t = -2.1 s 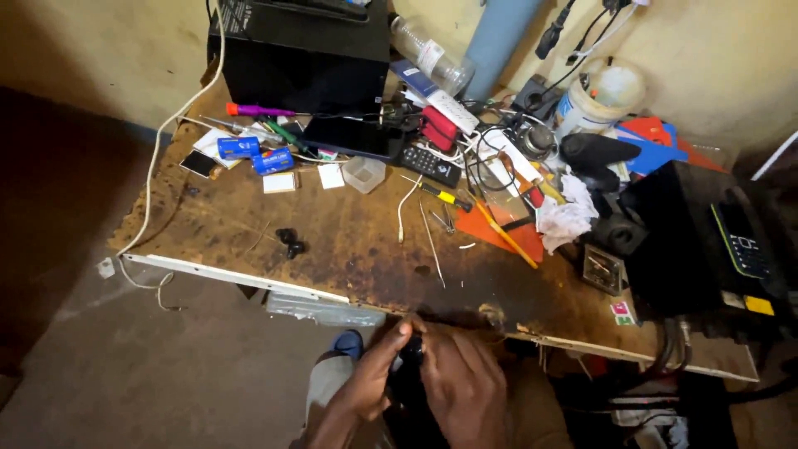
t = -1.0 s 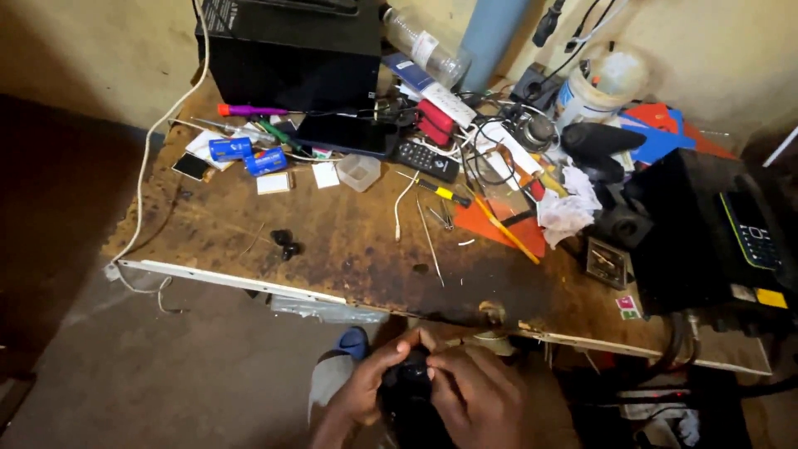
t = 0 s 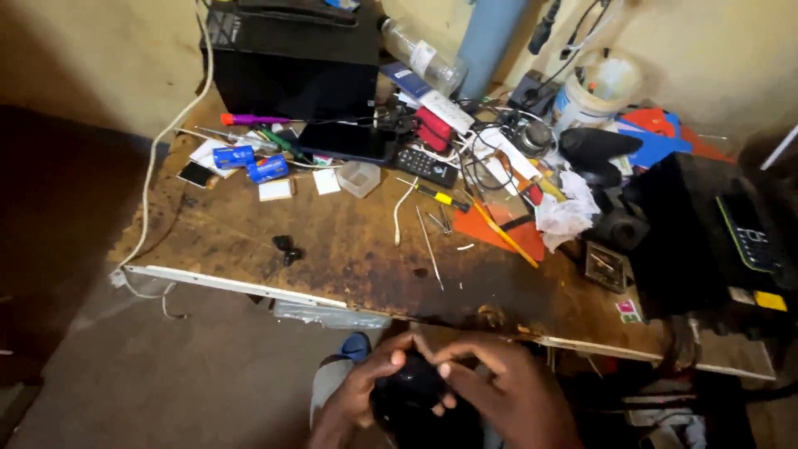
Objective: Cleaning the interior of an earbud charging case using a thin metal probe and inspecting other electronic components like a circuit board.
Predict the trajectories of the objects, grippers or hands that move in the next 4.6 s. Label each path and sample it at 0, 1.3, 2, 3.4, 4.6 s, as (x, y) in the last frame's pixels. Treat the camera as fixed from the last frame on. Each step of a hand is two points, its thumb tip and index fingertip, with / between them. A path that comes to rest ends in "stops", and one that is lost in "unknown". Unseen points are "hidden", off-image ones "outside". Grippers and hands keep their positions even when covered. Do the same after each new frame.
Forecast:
black earbud charging case shell: (409, 389) (406, 397) (405, 399) (413, 408) (404, 391)
left hand: (403, 357)/(428, 365) (400, 369)/(435, 369) (393, 360)/(434, 372) (421, 383)/(435, 383) (406, 353)/(423, 359)
right hand: (444, 367)/(434, 363) (448, 387)/(443, 389) (445, 387)/(441, 395) (436, 398)/(438, 399) (428, 371)/(425, 377)

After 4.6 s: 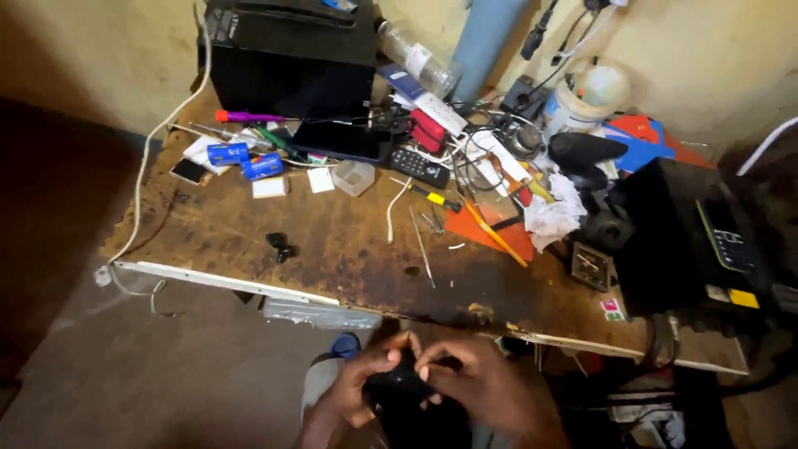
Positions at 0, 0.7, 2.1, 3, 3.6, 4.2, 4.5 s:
black earbud charging case shell: (397, 392) (389, 374) (410, 374) (406, 384) (407, 383) (434, 362) (432, 361)
left hand: (399, 353)/(416, 359) (361, 333)/(405, 345) (401, 351)/(429, 333) (389, 340)/(420, 348) (391, 342)/(408, 341) (409, 333)/(411, 338) (445, 366)/(445, 343)
right hand: (421, 371)/(418, 377) (448, 376)/(442, 373) (448, 362)/(438, 364) (441, 366)/(441, 381) (441, 371)/(435, 372) (462, 344)/(457, 344) (455, 350)/(447, 350)

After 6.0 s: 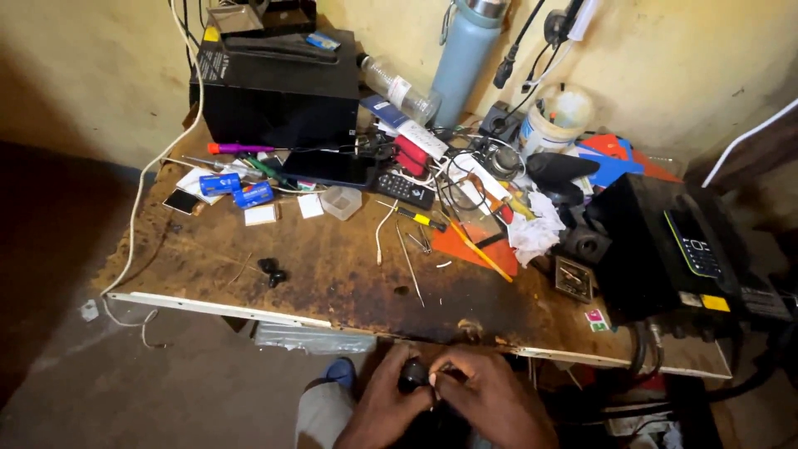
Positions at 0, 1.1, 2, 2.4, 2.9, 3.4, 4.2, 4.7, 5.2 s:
black earbud charging case shell: (415, 377) (415, 368) (409, 363) (405, 362) (413, 368) stops
small thin metal pry tool: (433, 388) hidden hidden hidden (434, 371) (435, 372) hidden hidden (432, 372)
left hand: (439, 385)/(425, 373) (435, 366)/(430, 353) (432, 363)/(405, 351) (423, 364)/(396, 350) (436, 371)/(413, 353) (435, 383)/(412, 353) (434, 369)/(404, 345) (434, 366)/(404, 346) (433, 380)/(410, 349)
right hand: (440, 379)/(428, 383) (441, 360)/(439, 369) (438, 367)/(429, 355) (426, 362)/(422, 355) (440, 360)/(431, 365) (442, 363)/(435, 372) (436, 372)/(434, 361) (440, 363)/(431, 362) (434, 362)/(435, 374)

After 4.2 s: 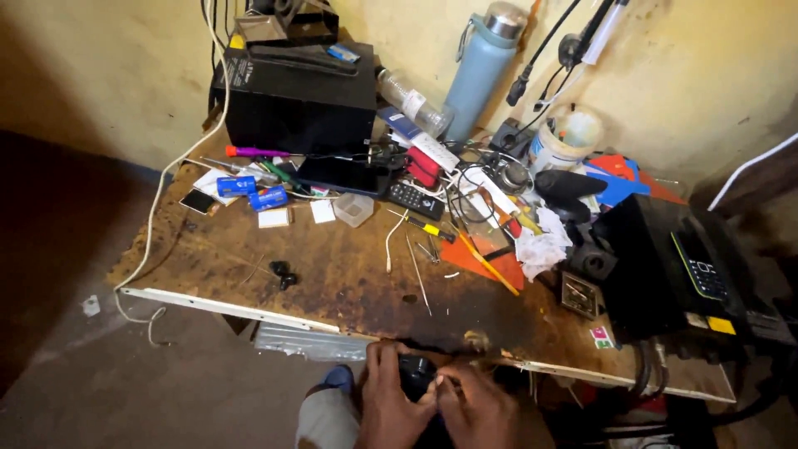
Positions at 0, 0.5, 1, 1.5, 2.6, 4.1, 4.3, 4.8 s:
black earbud charging case shell: (416, 375) (418, 374) (420, 379) (420, 376) (324, 331) (381, 336) (383, 337) (388, 333)
small thin metal pry tool: hidden hidden (438, 382) hidden (384, 311) hidden hidden hidden
left hand: (438, 379)/(409, 354) (438, 376)/(409, 354) (437, 390)/(415, 358) (441, 380)/(412, 354) (331, 315)/(319, 306) (354, 329)/(362, 299) (349, 329)/(368, 304) (352, 327)/(372, 303)
right hand: (441, 382)/(439, 371) (445, 373)/(436, 372) (440, 372)/(440, 384) (444, 385)/(443, 375) (390, 315)/(382, 303) (390, 370)/(391, 356) (374, 366)/(393, 334) (377, 372)/(398, 331)

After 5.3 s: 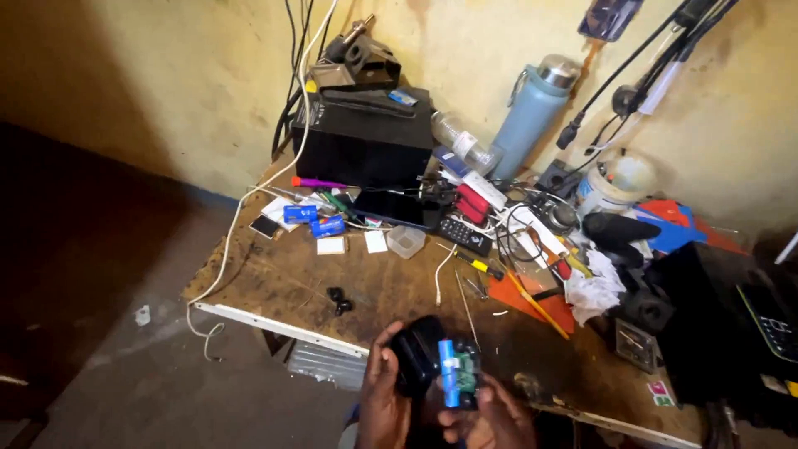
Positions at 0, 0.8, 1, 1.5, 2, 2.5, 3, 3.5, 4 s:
black earbud charging case shell: (416, 354) (293, 298) (309, 300) (334, 299) stops
case insert with green circuit board and blue battery: (459, 374) (482, 359) (479, 359) (479, 381) (450, 371) (438, 359) stops
left hand: (386, 350)/(399, 325) (285, 322)/(264, 315) (311, 321)/(286, 312) (340, 330)/(308, 310) (428, 366)/(434, 354) (425, 361)/(417, 344) (426, 366)/(417, 353) stops
right hand: (484, 390)/(453, 379) (508, 367)/(479, 366) (504, 365)/(476, 367) (506, 390)/(478, 382) (475, 368)/(450, 383) (470, 365)/(459, 381) (466, 373)/(454, 360) (466, 372)/(457, 358) (458, 380)/(463, 374)

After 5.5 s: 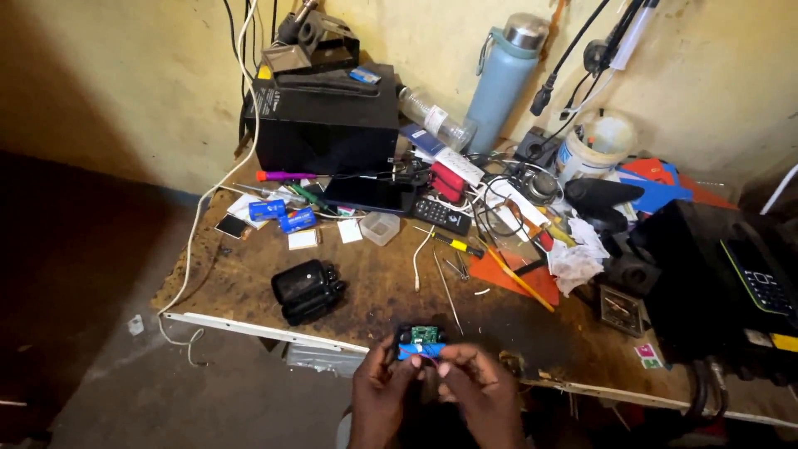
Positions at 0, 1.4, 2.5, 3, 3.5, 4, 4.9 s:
case insert with green circuit board and blue battery: (421, 342) (411, 361) stops
left hand: (418, 357)/(409, 334) (389, 343)/(421, 354) (384, 341)/(419, 352) (386, 341)/(411, 353) (388, 343)/(418, 358) (389, 340)/(413, 359) (385, 336)/(411, 333)
right hand: (445, 367)/(441, 355) (409, 397)/(433, 338) (405, 398)/(424, 337) (401, 401)/(420, 338) (403, 402)/(422, 340) (401, 401)/(419, 343) (413, 397)/(425, 334)

